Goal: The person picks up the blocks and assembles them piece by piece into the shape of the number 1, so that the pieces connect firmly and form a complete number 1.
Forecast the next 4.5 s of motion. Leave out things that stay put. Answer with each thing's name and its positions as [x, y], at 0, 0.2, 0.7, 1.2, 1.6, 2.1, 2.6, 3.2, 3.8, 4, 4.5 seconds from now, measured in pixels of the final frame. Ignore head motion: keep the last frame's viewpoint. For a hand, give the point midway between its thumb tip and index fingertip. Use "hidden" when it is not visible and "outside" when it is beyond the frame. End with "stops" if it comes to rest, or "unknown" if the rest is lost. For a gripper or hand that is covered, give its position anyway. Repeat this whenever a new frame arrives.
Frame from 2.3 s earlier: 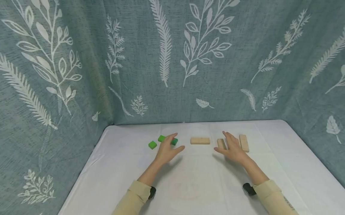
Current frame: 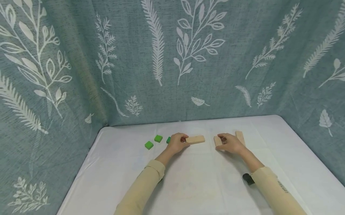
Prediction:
long wooden block: [195, 140] [194, 141] [193, 143] [194, 148] [195, 154] [197, 162] [198, 171] [201, 182] [199, 188] [199, 189] [199, 191]
left hand: [182, 140] [181, 140] [180, 143] [179, 147] [181, 153] [182, 162] [182, 171] [185, 180] [183, 187] [184, 189] [183, 190]

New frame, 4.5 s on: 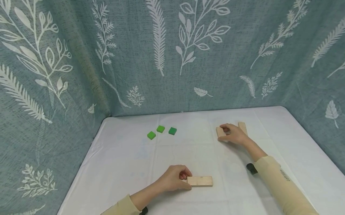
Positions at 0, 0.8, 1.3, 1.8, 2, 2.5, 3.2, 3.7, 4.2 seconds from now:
short wooden block: [220, 133] [221, 133] [221, 132] [220, 133] [219, 133] [215, 135] [208, 142] [204, 148] [202, 155]
right hand: [211, 131] [213, 132] [213, 131] [213, 131] [212, 132] [208, 134] [201, 141] [198, 147] [196, 154]

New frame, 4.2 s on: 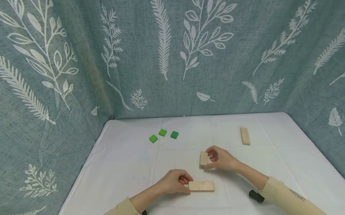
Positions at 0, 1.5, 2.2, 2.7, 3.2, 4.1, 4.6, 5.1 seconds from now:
short wooden block: [204, 159] [200, 172] stops
right hand: [198, 158] [194, 170] [193, 170] [193, 169] [192, 170] [193, 168] [196, 165] [201, 158]

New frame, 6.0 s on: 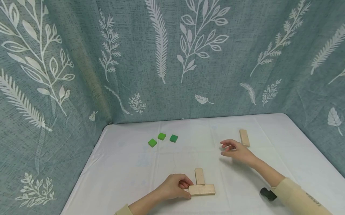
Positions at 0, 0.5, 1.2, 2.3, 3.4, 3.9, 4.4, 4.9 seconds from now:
right hand: [213, 146] [220, 140] [228, 135] [234, 134] [234, 136] [234, 136] [232, 136] [229, 137]

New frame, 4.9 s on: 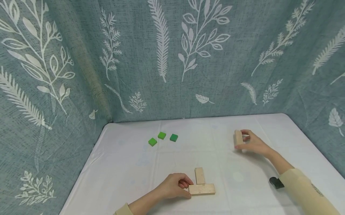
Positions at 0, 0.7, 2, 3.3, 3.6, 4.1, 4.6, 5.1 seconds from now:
long wooden block: [239, 140] [229, 143] [210, 148] [198, 156] stops
right hand: [229, 137] [219, 139] [201, 145] [189, 154] stops

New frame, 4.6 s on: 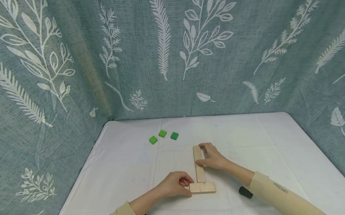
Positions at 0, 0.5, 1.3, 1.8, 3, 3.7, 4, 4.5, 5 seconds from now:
right hand: [190, 151] [190, 151] [192, 147] [191, 143] [181, 138] [176, 136] [173, 135] [171, 135] [169, 135]

